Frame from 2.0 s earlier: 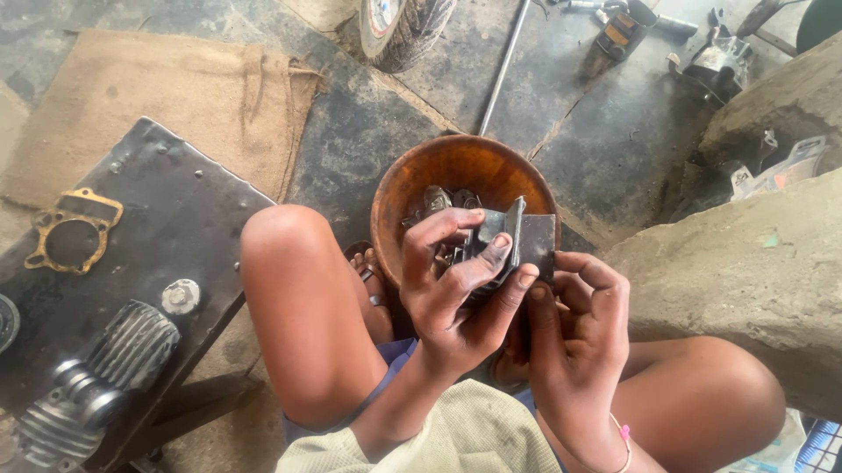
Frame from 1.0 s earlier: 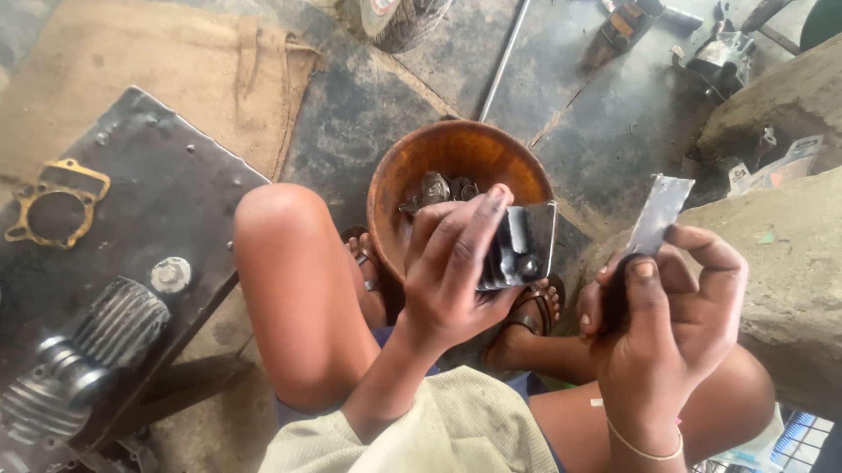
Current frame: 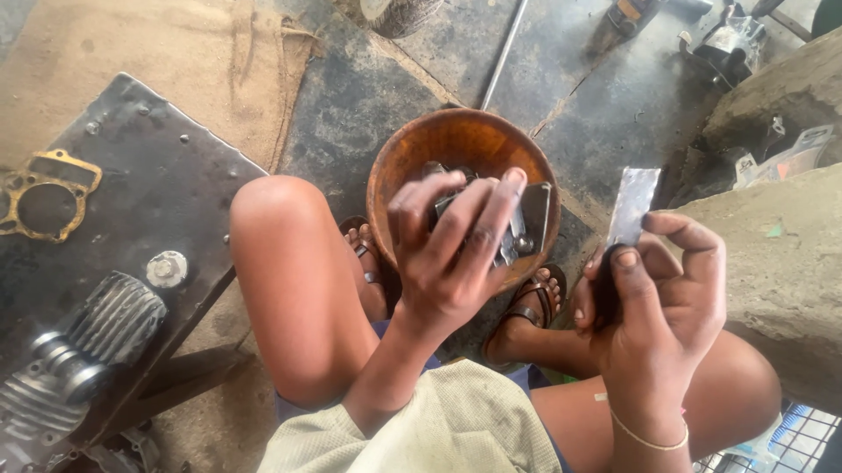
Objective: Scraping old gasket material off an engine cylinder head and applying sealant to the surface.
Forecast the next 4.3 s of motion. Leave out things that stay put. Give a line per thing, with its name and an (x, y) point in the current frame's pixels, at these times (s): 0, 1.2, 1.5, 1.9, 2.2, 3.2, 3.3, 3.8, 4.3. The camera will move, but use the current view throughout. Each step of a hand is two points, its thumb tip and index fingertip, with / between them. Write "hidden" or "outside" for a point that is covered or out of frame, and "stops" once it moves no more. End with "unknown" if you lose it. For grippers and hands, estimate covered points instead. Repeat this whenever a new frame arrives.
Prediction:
black finned cylinder head cover: (507, 223) (476, 186) (471, 184) (468, 186) (468, 184) (484, 192) (489, 194) (477, 191) (442, 181)
flat metal scraper blade: (626, 223) (566, 225) (551, 226) (545, 229) (508, 239) (523, 247) (515, 241) (486, 239) (435, 263)
left hand: (523, 207)/(513, 178) (459, 184)/(435, 153) (465, 186)/(437, 154) (433, 177)/(451, 157) (432, 179)/(437, 152) (427, 187)/(442, 161) (436, 189)/(465, 170) (447, 212)/(434, 186) (396, 198)/(394, 181)
right hand: (628, 252)/(651, 223) (565, 266)/(595, 214) (551, 264)/(577, 210) (542, 264)/(573, 217) (523, 287)/(530, 240) (540, 294)/(553, 258) (535, 294)/(538, 249) (502, 301)/(506, 254) (466, 338)/(452, 285)

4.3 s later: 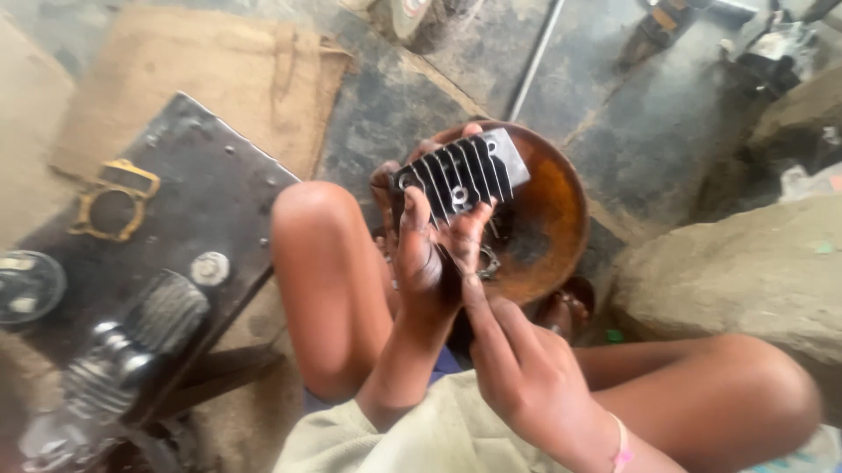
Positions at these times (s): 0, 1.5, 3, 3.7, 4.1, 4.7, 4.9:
black finned cylinder head cover: (460, 176) (479, 172) (487, 174) (498, 178) (496, 179) (475, 177) (493, 183)
flat metal scraper blade: (455, 258) (508, 246) (499, 250) (505, 248) (515, 253) (494, 241) (504, 246)
left hand: (415, 192)/(415, 176) (451, 205)/(433, 195) (454, 207)/(424, 167) (474, 205)/(450, 172) (427, 199)/(431, 166) (418, 205)/(411, 172) (432, 204)/(435, 175)
right hand: (486, 333)/(470, 279) (521, 289)/(529, 240) (518, 292)/(521, 243) (527, 303)/(530, 243) (539, 294)/(549, 257) (523, 289)/(525, 248) (529, 288)/(535, 254)

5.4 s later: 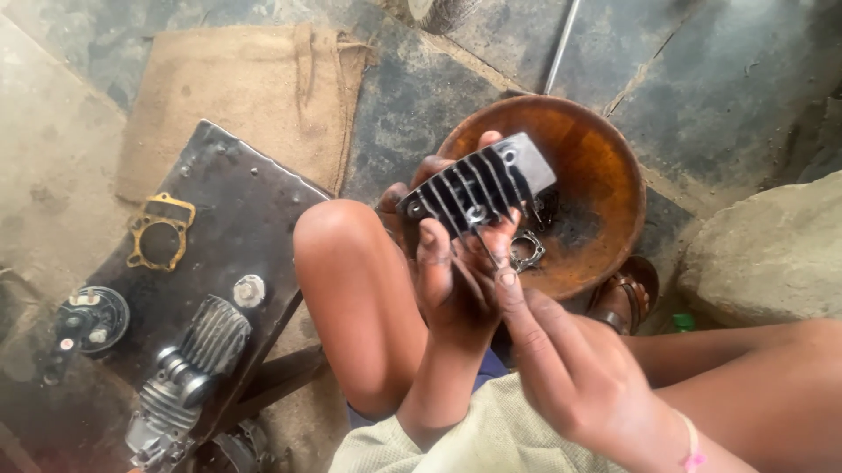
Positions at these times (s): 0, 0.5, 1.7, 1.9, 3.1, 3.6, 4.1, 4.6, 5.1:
black finned cylinder head cover: (476, 185) (501, 190) (508, 198) (496, 209) (501, 209) (493, 205) (493, 207) (527, 226) (493, 223)
flat metal scraper blade: (487, 252) (523, 260) (506, 265) (493, 282) (562, 268) (518, 274) (552, 279) (589, 283) (641, 241)
left hand: (427, 222)/(415, 178) (424, 217)/(448, 190) (430, 228)/(440, 196) (425, 233)/(450, 180) (421, 237)/(432, 198) (431, 240)/(433, 210) (425, 240)/(429, 208) (486, 273)/(469, 218) (441, 253)/(439, 203)
right hand: (534, 326)/(515, 279) (565, 305)/(561, 262) (548, 311)/(529, 282) (529, 326)/(506, 299) (576, 298)/(588, 271) (552, 306)/(546, 273) (558, 315)/(587, 279) (539, 272)/(553, 256) (590, 270)/(579, 263)

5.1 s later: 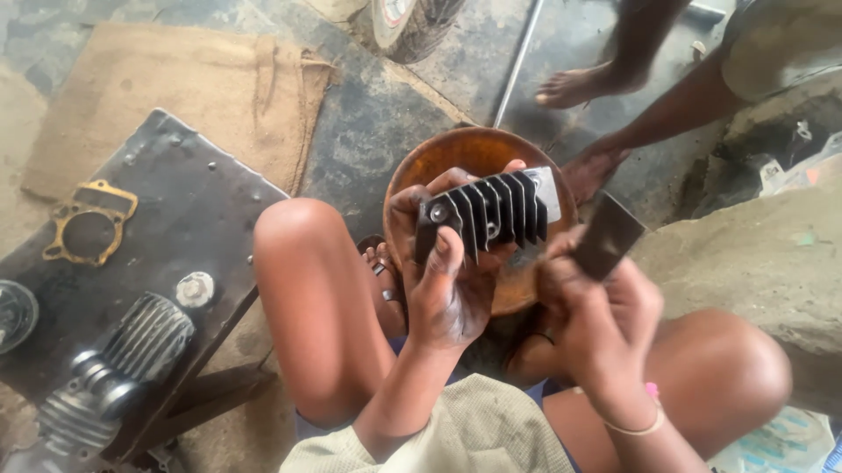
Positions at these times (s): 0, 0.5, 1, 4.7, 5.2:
black finned cylinder head cover: (488, 212) (483, 197) (476, 185) hidden (471, 255)
flat metal scraper blade: (605, 239) (512, 293) (558, 269) hidden hidden
left hand: (444, 234)/(434, 193) (409, 222)/(475, 190) (412, 223)/(465, 166) (482, 253)/(463, 230) (496, 244)/(483, 217)
right hand: (562, 265)/(552, 259) (543, 301)/(534, 277) (559, 270)/(547, 263) unknown

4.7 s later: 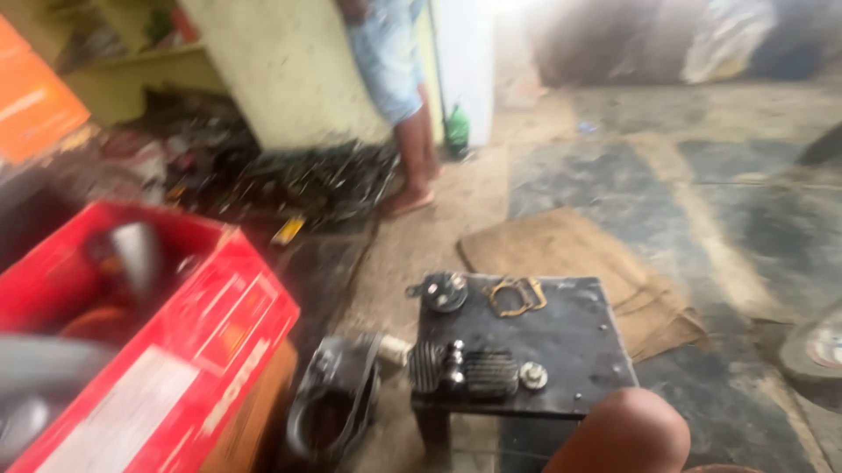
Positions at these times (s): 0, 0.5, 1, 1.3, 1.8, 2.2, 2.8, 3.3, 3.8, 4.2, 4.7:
black finned cylinder head cover: hidden (453, 271) (467, 273) (476, 277) (478, 278) (477, 278) (477, 277) (480, 280) stops
cream plastic squeeze bottle with nozzle: hidden (617, 315) (578, 292) (575, 286) (572, 282) (571, 281) (570, 274) (564, 274) (557, 267) (548, 268) (543, 268)
left hand: (463, 264)/(441, 241) (477, 258)/(460, 230) (429, 241)/(458, 224) (436, 240)/(473, 230) (441, 233)/(479, 230) (438, 232)/(477, 230) (437, 231)/(478, 228) (441, 234)/(483, 233) (440, 234)/(483, 229) (436, 236)/(483, 234) (431, 238)/(486, 234)

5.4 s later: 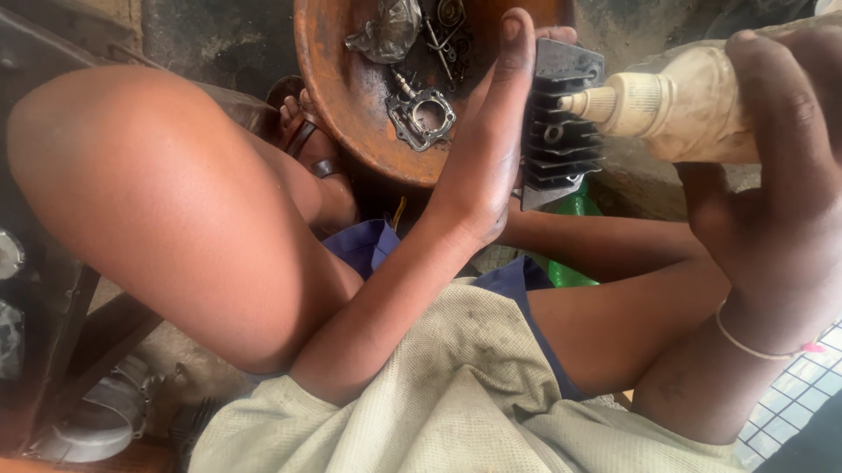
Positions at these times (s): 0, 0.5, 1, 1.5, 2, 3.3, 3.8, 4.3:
cream plastic squeeze bottle with nozzle: (695, 104) (693, 100) (687, 99) (703, 95) (730, 90) hidden hidden (740, 81)
left hand: (504, 34)/(575, 46) (510, 27)/(578, 46) (511, 21)/(578, 49) (510, 18)/(582, 38) (507, 18)/(585, 32) (499, 24)/(579, 39) (506, 33)/(582, 33) (522, 18)/(593, 38)
right hand: (713, 154)/(745, 88) (719, 153)/(743, 82) (724, 157)/(737, 85) (734, 155)/(760, 79) (745, 141)/(785, 73) unknown

